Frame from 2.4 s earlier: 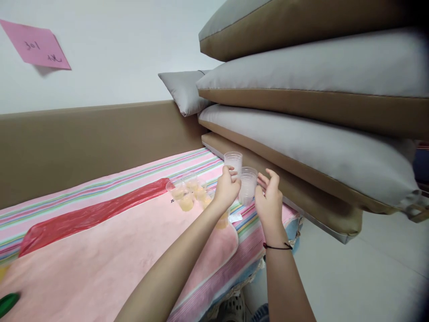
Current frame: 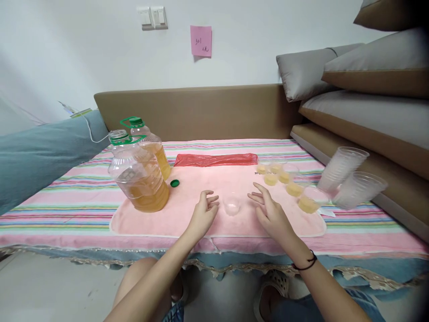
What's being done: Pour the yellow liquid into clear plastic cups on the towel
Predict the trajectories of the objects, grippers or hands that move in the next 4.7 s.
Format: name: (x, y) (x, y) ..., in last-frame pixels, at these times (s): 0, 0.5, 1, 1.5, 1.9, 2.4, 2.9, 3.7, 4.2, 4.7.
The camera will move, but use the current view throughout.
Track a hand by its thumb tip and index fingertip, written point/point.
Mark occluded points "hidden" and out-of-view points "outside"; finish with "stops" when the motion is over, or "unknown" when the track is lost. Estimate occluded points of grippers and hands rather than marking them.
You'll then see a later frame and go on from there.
large uncapped plastic bottle of yellow liquid: (139, 174) (139, 174) (139, 174) (137, 183) (145, 187) (230, 241) (303, 285) (301, 290) (298, 283) (293, 278)
left hand: (217, 205)/(213, 194) (161, 182)/(159, 183) (93, 202)/(105, 197) (114, 197)/(121, 190) (113, 189)/(131, 183) (189, 275)/(218, 206) outside/(280, 254) (258, 290)/(291, 275) (260, 284)/(298, 278) (252, 277)/(298, 272)
right hand: (258, 206)/(252, 185) (229, 204)/(230, 184) (148, 201)/(161, 173) (128, 195)/(159, 161) (132, 204)/(167, 161) unknown

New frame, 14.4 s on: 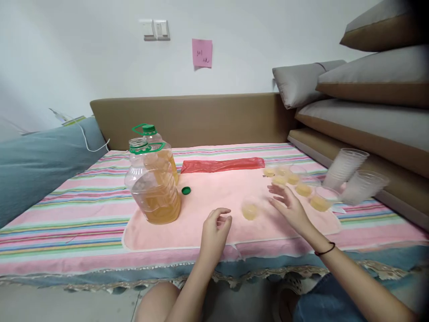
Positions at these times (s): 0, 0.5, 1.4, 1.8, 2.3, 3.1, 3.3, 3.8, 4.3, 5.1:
clear plastic cup: (251, 208) (252, 206) (287, 184) (290, 182) (289, 183) stops
clear plastic cup: hidden hidden hidden hidden hidden hidden (380, 172) (378, 174) (383, 171) (395, 161)
left hand: (229, 217)/(231, 213) (251, 213)/(244, 203) (290, 190)/(282, 183) (295, 187)/(287, 180) (294, 187)/(286, 180) (333, 160)/(332, 164) (354, 158)/(352, 166) (355, 169)/(354, 158) (363, 165)/(362, 154) (375, 160)/(375, 146)
right hand: (269, 198)/(272, 186) (265, 210)/(263, 204) (302, 191)/(301, 184) (301, 188)/(301, 181) (299, 188)/(300, 182) (337, 185)/(330, 179) (384, 182)/(405, 175) (376, 179)/(411, 171) (380, 178)/(421, 167) (384, 175)/outside

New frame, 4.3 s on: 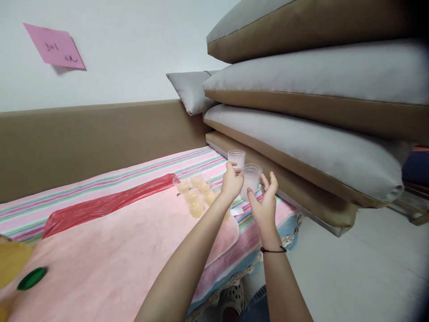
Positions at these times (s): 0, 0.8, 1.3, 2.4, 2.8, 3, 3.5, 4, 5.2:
clear plastic cup: (251, 180) (253, 171) (206, 186) (134, 285) (136, 284) (139, 281) stops
left hand: (241, 176)/(238, 165) (242, 174)/(238, 160) (195, 202)/(186, 182) outside/(92, 300) outside/(98, 302) outside/(96, 303) outside unknown
right hand: (249, 189)/(269, 171) (246, 189)/(272, 165) (212, 208)/(237, 175) (137, 293)/(159, 243) (140, 294)/(159, 245) (142, 289)/(163, 244) (105, 305)/(136, 254) outside unknown

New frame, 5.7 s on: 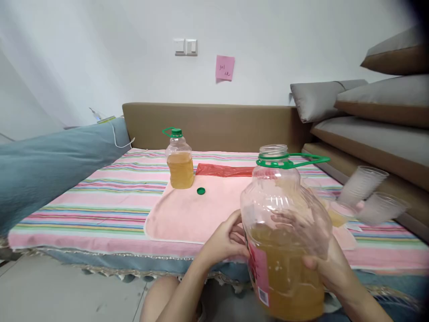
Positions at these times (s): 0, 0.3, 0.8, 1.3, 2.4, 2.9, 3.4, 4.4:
large uncapped plastic bottle of yellow liquid: (285, 237) (336, 271) (369, 286) (365, 286) (359, 277) (357, 275) (354, 272) (351, 274)
left hand: (256, 254)/(252, 214) outside/(304, 239) outside/(362, 272) outside/(353, 275) (346, 308)/(341, 276) (344, 305)/(337, 275) stops
right hand: (307, 256)/(305, 193) (375, 294)/(345, 227) (389, 286)/(362, 236) (368, 269)/(345, 234) (350, 253)/(326, 227) (348, 252)/(325, 228) (344, 250)/(319, 227) (341, 249)/(319, 232)

